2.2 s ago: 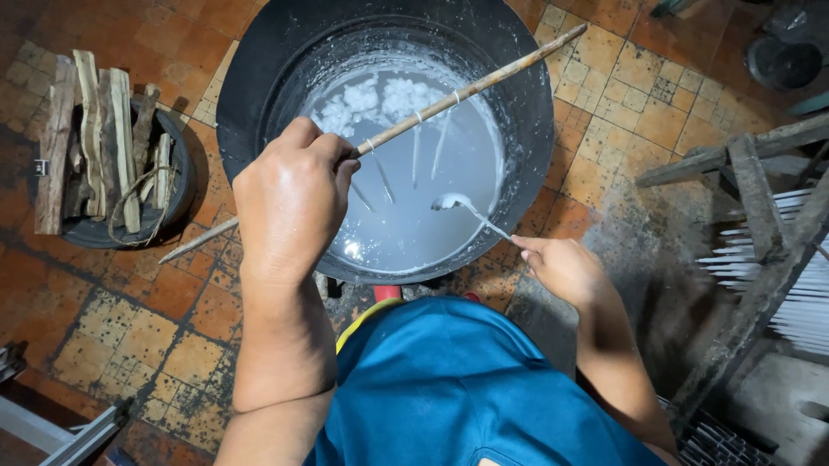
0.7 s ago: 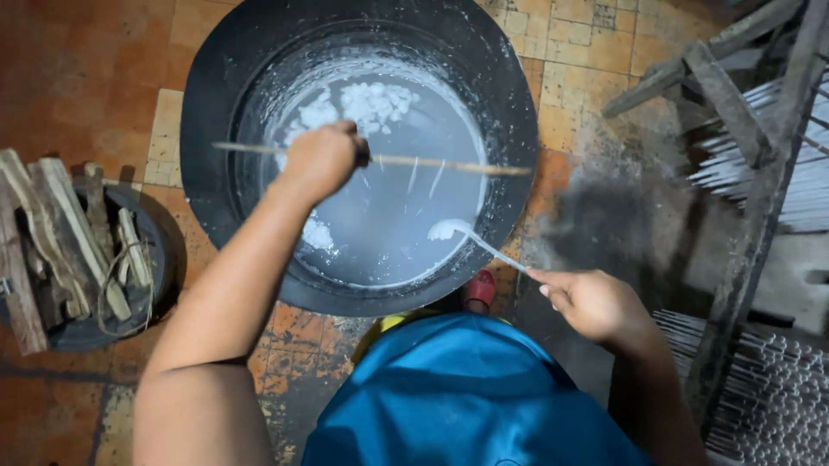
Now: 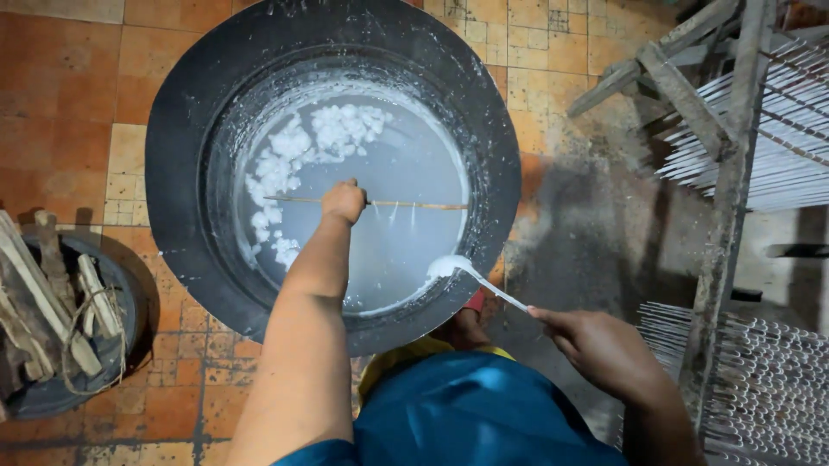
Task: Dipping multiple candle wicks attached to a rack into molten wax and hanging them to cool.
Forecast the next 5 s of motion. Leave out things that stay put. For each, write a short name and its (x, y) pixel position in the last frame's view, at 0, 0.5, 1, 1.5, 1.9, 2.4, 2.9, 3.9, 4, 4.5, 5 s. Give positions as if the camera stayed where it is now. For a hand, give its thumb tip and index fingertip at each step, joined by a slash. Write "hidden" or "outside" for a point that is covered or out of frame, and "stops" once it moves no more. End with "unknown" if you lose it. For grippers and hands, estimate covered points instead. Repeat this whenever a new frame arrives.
wooden stick with hanging candle wicks: (370, 203) (360, 171) (344, 132) (310, 143) (320, 186) (319, 193) (312, 171) (301, 159) (298, 161) (282, 159) (261, 143)
wax-coated ladle: (487, 283) (495, 264) (492, 251) (496, 248) (488, 244) (483, 256) (486, 257) (477, 254) (458, 245) (364, 229) (448, 209)
left hand: (359, 202)/(360, 201) (344, 177)/(352, 178) (332, 154)/(322, 142) (292, 175)/(289, 157) (316, 207)/(302, 203) (314, 212)/(301, 210) (303, 190)/(292, 188) (290, 179)/(279, 175) (290, 177)/(279, 174) (272, 184)/(261, 176) (251, 168)/(243, 156)
right hand: (549, 334)/(527, 311) (565, 301)/(549, 307) (570, 276)/(543, 262) (566, 268)/(544, 253) (554, 257)/(535, 247) (551, 268)/(531, 258) (550, 273)/(531, 261) (538, 270)/(519, 258) (515, 257)/(493, 249) (389, 235)/(385, 238) (515, 210)/(469, 210)

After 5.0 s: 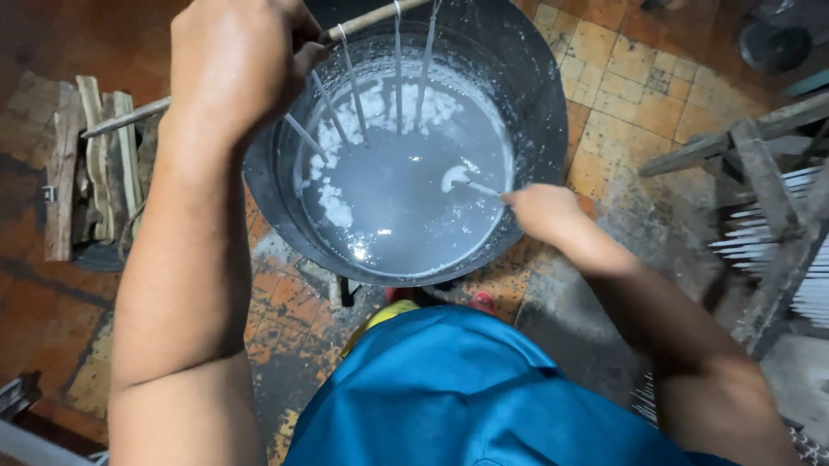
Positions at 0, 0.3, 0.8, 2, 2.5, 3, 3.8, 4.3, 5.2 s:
wooden stick with hanging candle wicks: (332, 35) (344, 28) (391, 102) (394, 85) outside outside (378, 27) (398, 31) (383, 59)
wax-coated ladle: (477, 186) (510, 194) (514, 234) (512, 232) (512, 200) (546, 175) outside outside (581, 8)
left hand: (317, 52)/(314, 41) (328, 42)/(323, 33) (378, 114)/(371, 103) (383, 87)/(374, 82) unknown
right hand: (538, 203)/(496, 196) (554, 246)/(543, 225) (564, 293)/(553, 269) (556, 296)/(544, 278) (551, 256)/(545, 229) (574, 227)/(563, 195) outside/(553, 18) outside/(576, 11) (640, 40)/(618, 12)

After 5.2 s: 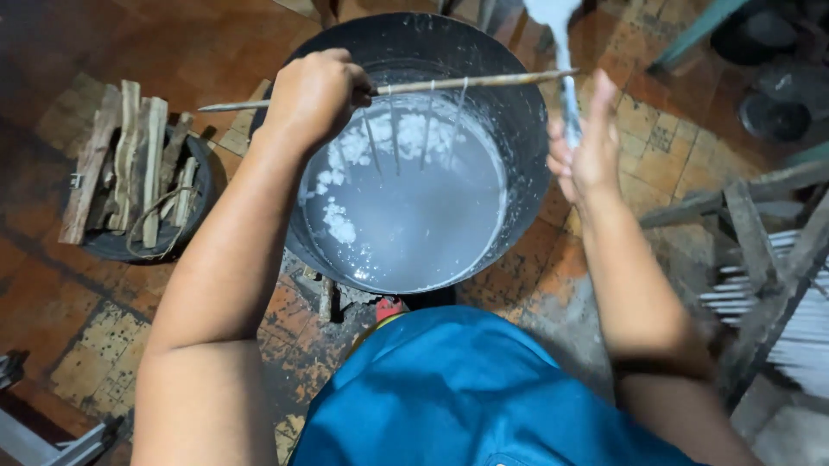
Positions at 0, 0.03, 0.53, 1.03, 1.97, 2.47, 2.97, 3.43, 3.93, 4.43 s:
wooden stick with hanging candle wicks: (391, 89) (391, 94) (397, 177) (410, 185) hidden hidden outside outside (362, 3) (368, 18)
wax-coated ladle: (565, 62) (573, 74) (615, 174) (588, 192) (558, 200) (539, 197) (534, 197) (530, 197) (530, 197) (534, 203)
left hand: (369, 96)/(370, 94) (370, 100)/(369, 97) (385, 174)/(386, 176) (398, 180)/(399, 184) unknown
right hand: (610, 91)/(600, 70) (617, 103)/(609, 83) (637, 240)/(653, 216) (599, 257)/(621, 238) (587, 253)/(587, 218) (552, 250)/(555, 216) (544, 251)/(551, 218) (541, 253)/(548, 220) (540, 254)/(548, 222) (543, 259)/(551, 229)

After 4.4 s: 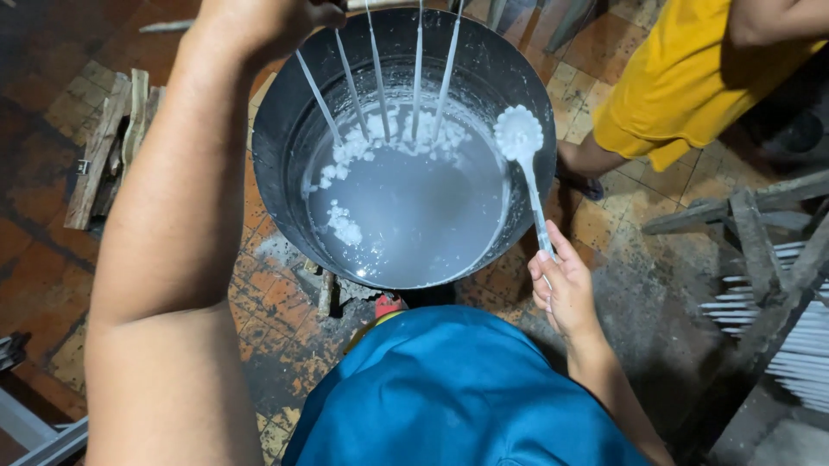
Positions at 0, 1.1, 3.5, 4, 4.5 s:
wooden stick with hanging candle wicks: (373, 4) (405, 184) (390, 1) (396, 151) (402, 183)
wax-coated ladle: (534, 197) (529, 231) (542, 226) (545, 251) (523, 273)
left hand: (340, 38)/(337, 23) (397, 186)/(398, 186) (348, 23)/(348, 8) (380, 158)/(380, 156) (392, 185)/(391, 187)
right hand: (541, 254)/(550, 225) (529, 299)/(542, 271) (554, 290)/(560, 257) (563, 341)/(570, 296) (514, 357)/(537, 322)

